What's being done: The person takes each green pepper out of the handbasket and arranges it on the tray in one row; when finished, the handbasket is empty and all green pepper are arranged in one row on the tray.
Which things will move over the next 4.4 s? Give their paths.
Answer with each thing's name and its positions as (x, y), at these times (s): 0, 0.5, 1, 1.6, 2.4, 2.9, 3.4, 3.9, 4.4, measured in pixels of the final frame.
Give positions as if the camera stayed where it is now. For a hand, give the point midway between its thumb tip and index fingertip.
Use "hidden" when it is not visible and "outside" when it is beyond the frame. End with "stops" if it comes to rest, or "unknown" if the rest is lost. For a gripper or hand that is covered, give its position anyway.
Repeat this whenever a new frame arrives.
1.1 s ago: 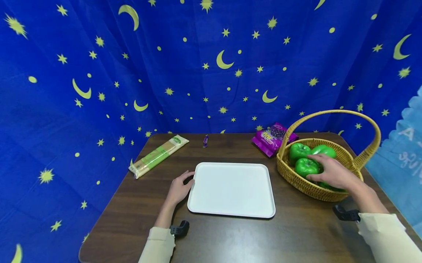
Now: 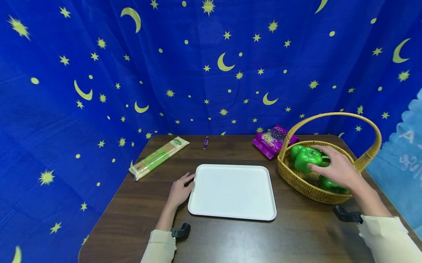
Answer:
green bell pepper: (308, 161) (300, 158) (291, 158) (278, 158) (261, 157) (244, 156) (231, 159) (222, 159) (212, 161)
right hand: (309, 156) (301, 153) (292, 154) (278, 154) (260, 153) (243, 154) (230, 155) (221, 156) (211, 158)

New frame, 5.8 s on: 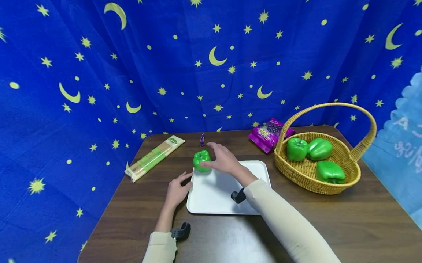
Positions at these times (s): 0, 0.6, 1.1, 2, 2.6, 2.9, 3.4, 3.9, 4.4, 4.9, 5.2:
green bell pepper: (297, 149) (297, 149) (297, 149) (297, 149) (296, 149) (296, 149) (296, 148) (294, 147) (297, 145) (293, 152) (283, 152)
right hand: (203, 154) (221, 156) (241, 155) (290, 139) (293, 142) (292, 145) (292, 144) (290, 142) (294, 140) (289, 146) (279, 147)

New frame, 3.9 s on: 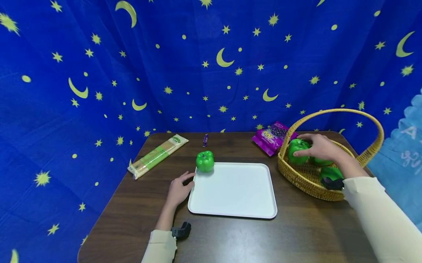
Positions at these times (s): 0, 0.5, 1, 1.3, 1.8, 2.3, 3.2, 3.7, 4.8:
green bell pepper: (299, 151) (303, 149) (299, 156) (289, 156) (271, 156) (257, 157) (244, 157) (238, 159) (224, 161)
right hand: (295, 146) (299, 144) (294, 150) (284, 151) (266, 153) (253, 154) (239, 156) (234, 158) (220, 158)

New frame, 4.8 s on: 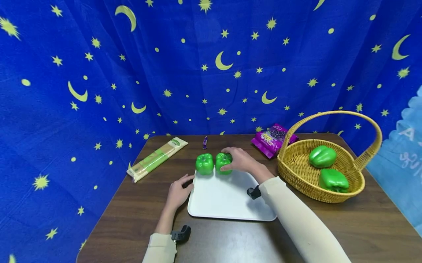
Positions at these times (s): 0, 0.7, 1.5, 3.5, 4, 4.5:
right hand: (220, 160) (221, 160) (238, 160) unknown

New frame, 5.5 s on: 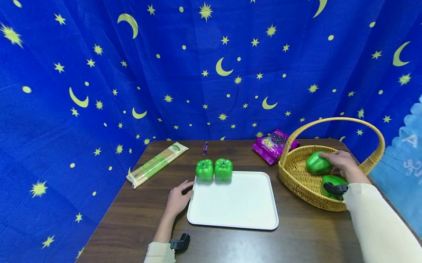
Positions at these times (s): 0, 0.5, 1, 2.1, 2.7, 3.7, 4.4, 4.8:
green bell pepper: (319, 163) (318, 162) hidden (317, 160) (315, 159) (285, 168) (265, 167) (257, 168)

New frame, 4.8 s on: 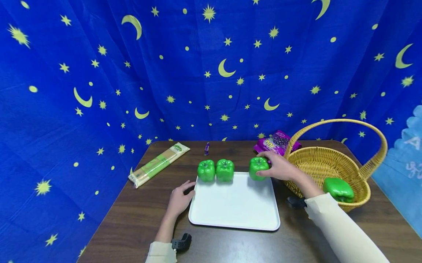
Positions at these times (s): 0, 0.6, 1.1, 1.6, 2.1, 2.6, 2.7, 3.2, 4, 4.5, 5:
green bell pepper: (259, 169) (248, 171) (245, 171) stops
green bell pepper: (338, 189) (338, 189) (338, 189) (338, 189) (338, 189) (338, 189) (338, 189) (338, 189) (329, 179) stops
right hand: (255, 166) (245, 168) (242, 168) (241, 165) (254, 161) (288, 160) (293, 159) (315, 170) (319, 159) (321, 163) (327, 174)

